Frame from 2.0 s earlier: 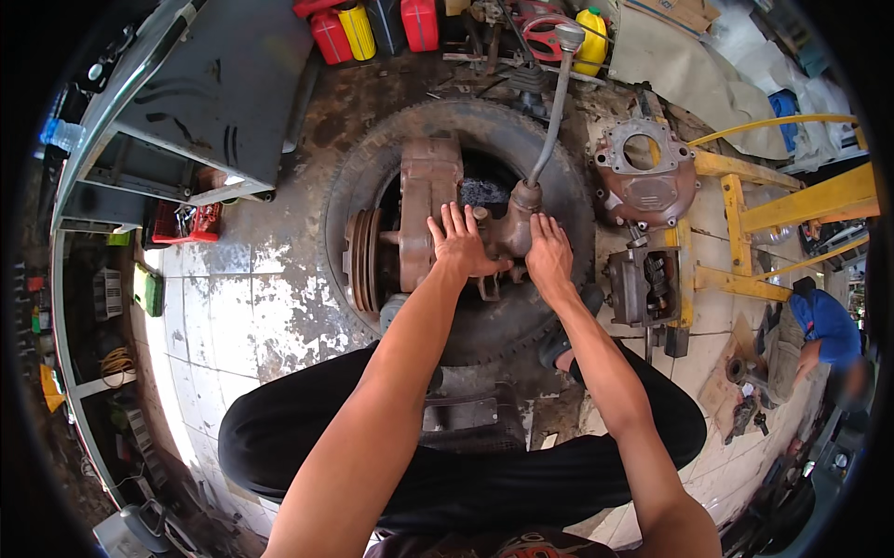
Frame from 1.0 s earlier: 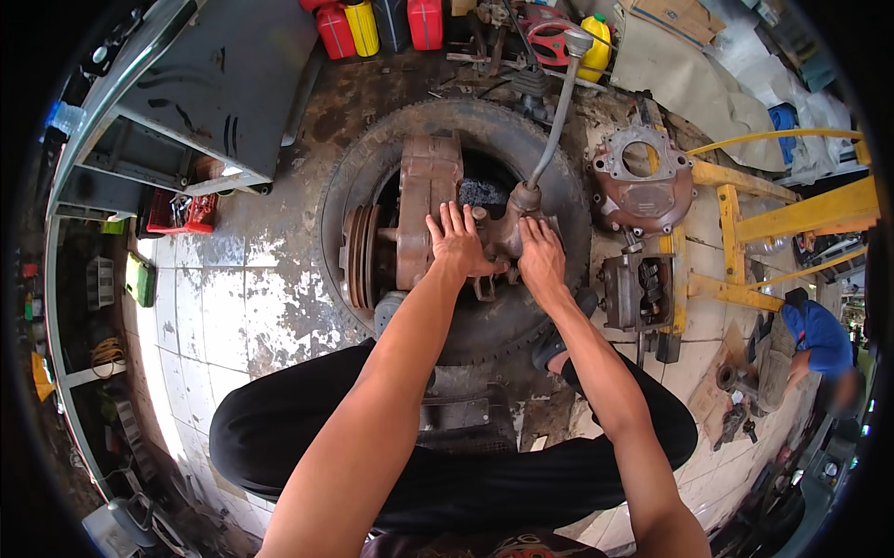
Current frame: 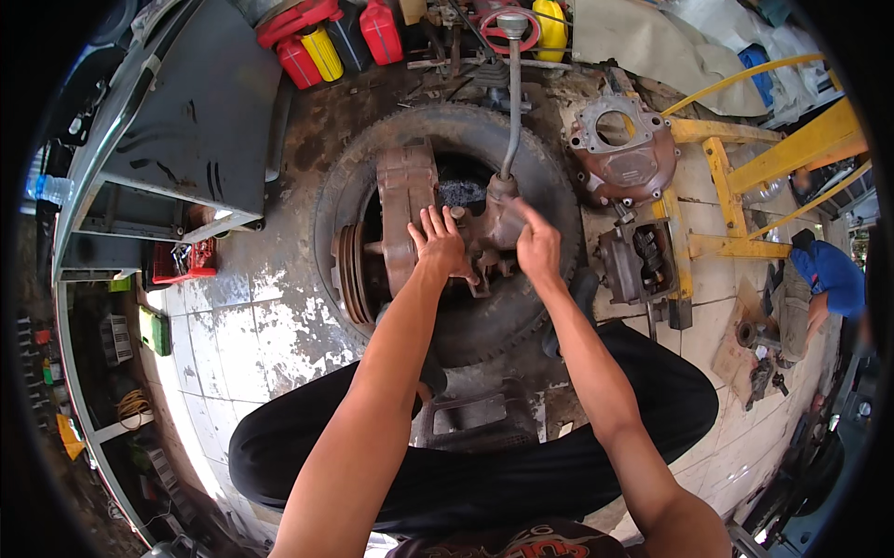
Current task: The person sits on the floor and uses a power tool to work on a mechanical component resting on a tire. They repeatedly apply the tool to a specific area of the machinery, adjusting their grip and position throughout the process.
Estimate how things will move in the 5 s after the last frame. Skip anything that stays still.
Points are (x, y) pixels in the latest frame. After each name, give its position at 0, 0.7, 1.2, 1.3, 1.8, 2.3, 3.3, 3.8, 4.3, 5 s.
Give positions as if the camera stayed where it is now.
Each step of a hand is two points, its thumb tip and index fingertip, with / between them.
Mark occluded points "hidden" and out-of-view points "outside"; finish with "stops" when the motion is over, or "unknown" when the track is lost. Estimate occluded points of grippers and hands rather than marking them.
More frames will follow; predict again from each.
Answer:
brown sandpaper sheet: (514, 220) (506, 265) (501, 291) (518, 275) (529, 243) (533, 264) (541, 248) (514, 217) stops
right hand: (526, 226)/(516, 201) (535, 241)/(529, 222) (513, 292)/(507, 278) (536, 271)/(531, 258) (542, 244)/(532, 220) (548, 263)/(535, 241) (543, 242)/(537, 228) (507, 233)/(508, 209) (503, 230)/(509, 208) (511, 238)/(507, 209)

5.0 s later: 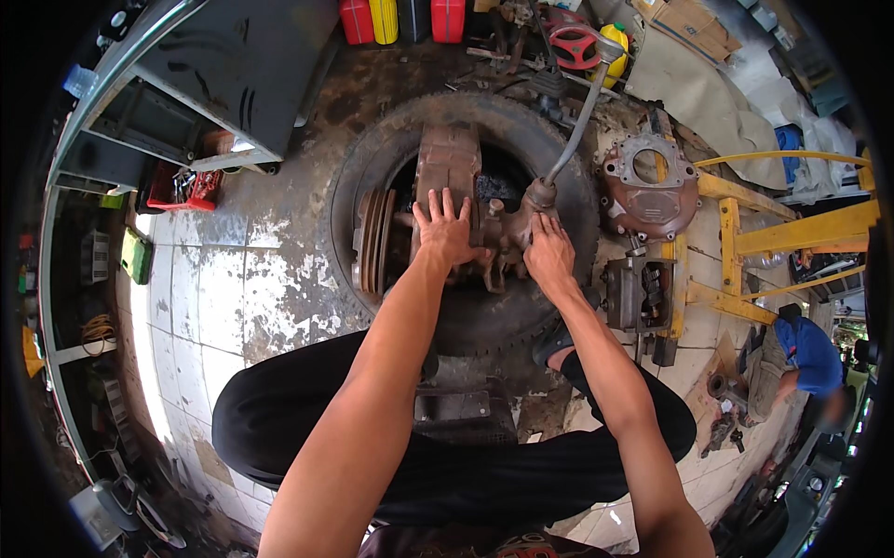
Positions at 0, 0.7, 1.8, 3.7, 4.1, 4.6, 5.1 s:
brown sandpaper sheet: (543, 223) (546, 221) (546, 222) (550, 220) (543, 219) (540, 221) (538, 272)
right hand: (534, 242)/(537, 213) (538, 239)/(537, 212) (537, 243)/(540, 214) (539, 238)/(541, 211) (533, 242)/(538, 210) (527, 243)/(534, 209) (552, 271)/(548, 262)

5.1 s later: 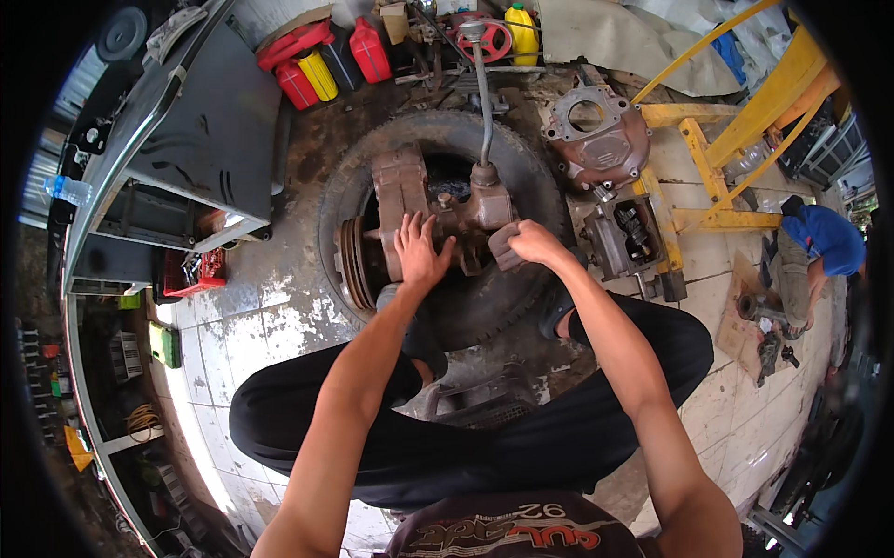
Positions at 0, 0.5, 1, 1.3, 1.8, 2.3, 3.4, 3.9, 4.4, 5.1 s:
brown sandpaper sheet: (504, 247) (504, 255) (490, 244) (490, 244) (485, 251) (472, 208) stops
left hand: (453, 241)/(429, 214) (505, 262)/(506, 263) (474, 239)/(482, 236) (478, 240)/(485, 241) (512, 271)/(496, 251) (472, 222)/(463, 199) (502, 252)/(473, 208) (489, 228)/(469, 206) (483, 227)/(475, 209) (502, 216)/(469, 201)
right hand: (515, 240)/(512, 235) (513, 266)/(510, 253) (497, 254)/(490, 241) (503, 254)/(496, 241) (508, 260)/(500, 256) (514, 222)/(515, 218) (504, 191)/(506, 192) stops

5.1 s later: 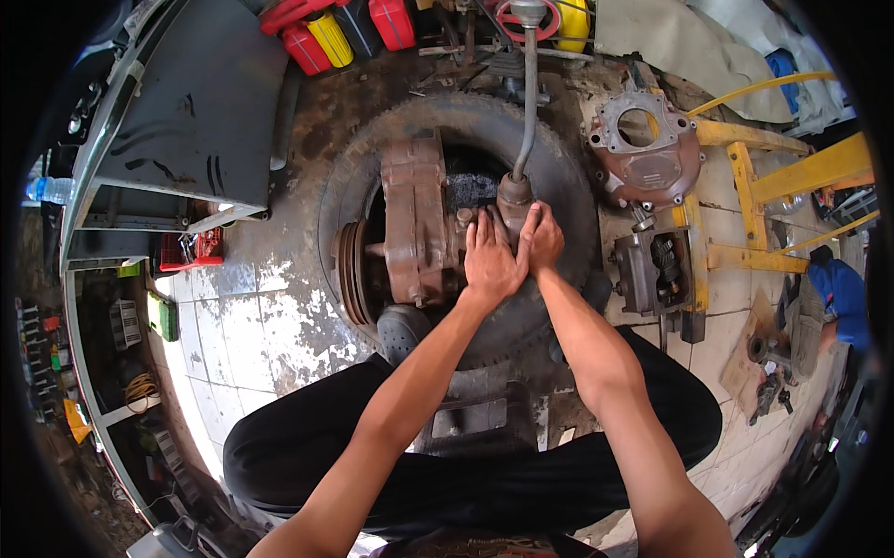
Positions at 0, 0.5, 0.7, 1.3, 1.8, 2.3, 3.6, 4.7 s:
brown sandpaper sheet: (499, 226) (494, 221) (497, 216) (490, 205) (488, 200) (500, 212) (492, 204) (498, 213)
left hand: (530, 238)/(493, 211) (531, 235)/(495, 208) (509, 227)/(494, 206) (520, 220)/(495, 205) (537, 222)/(488, 199) (556, 234)/(499, 207) (543, 213)/(490, 202) (551, 243)/(521, 209)

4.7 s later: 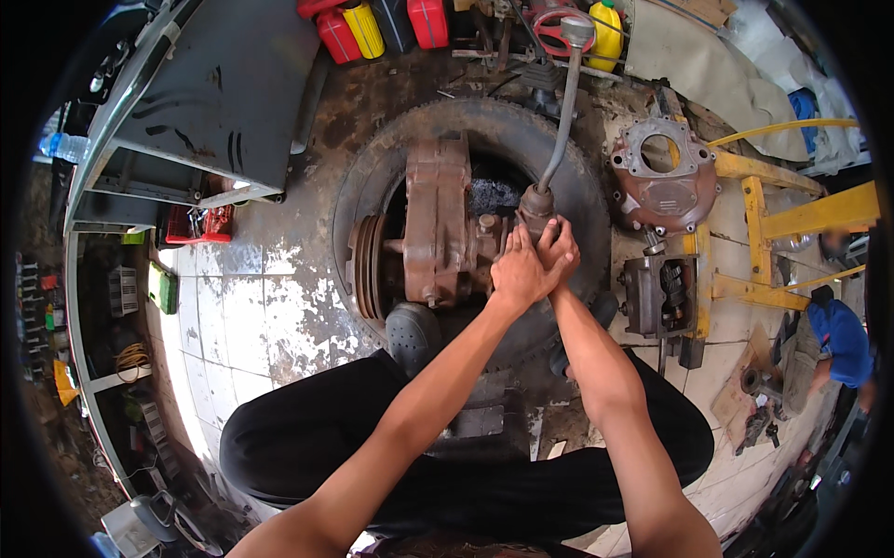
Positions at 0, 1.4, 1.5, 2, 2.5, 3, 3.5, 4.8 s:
left hand: (569, 258)/(542, 221) (570, 261)/(523, 236) (568, 253)/(518, 224) (567, 262)/(515, 226) (565, 246)/(509, 224) (568, 242)/(514, 219) (567, 255)/(516, 223) (562, 234)/(515, 218)

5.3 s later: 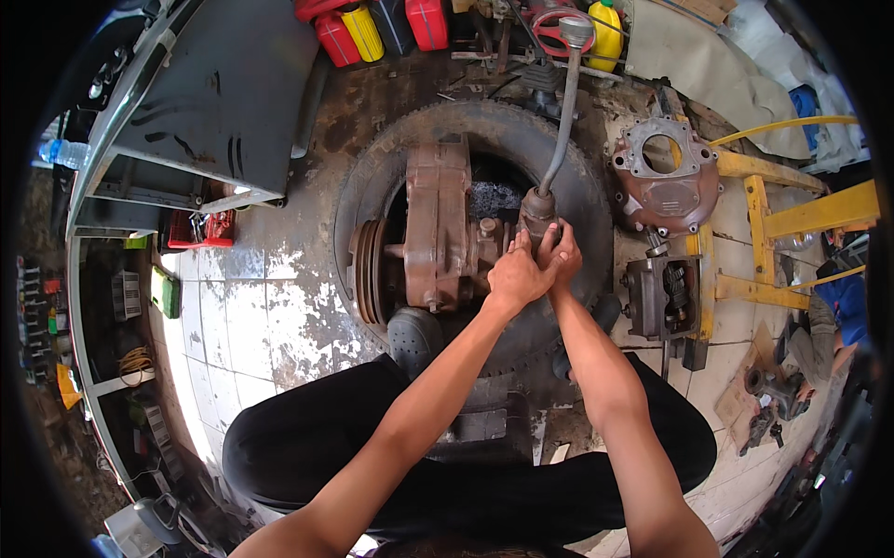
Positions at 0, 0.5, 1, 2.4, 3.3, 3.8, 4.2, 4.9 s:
brown sandpaper sheet: (521, 230) (515, 210) (513, 217) (513, 213) hidden hidden hidden hidden
left hand: (565, 259)/(517, 230) (562, 224)/(509, 211) (563, 243)/(509, 211) (563, 235)/(517, 208) (536, 224)/(509, 208) (563, 226)/(512, 208) (559, 227)/(515, 211) (566, 234)/(510, 207)

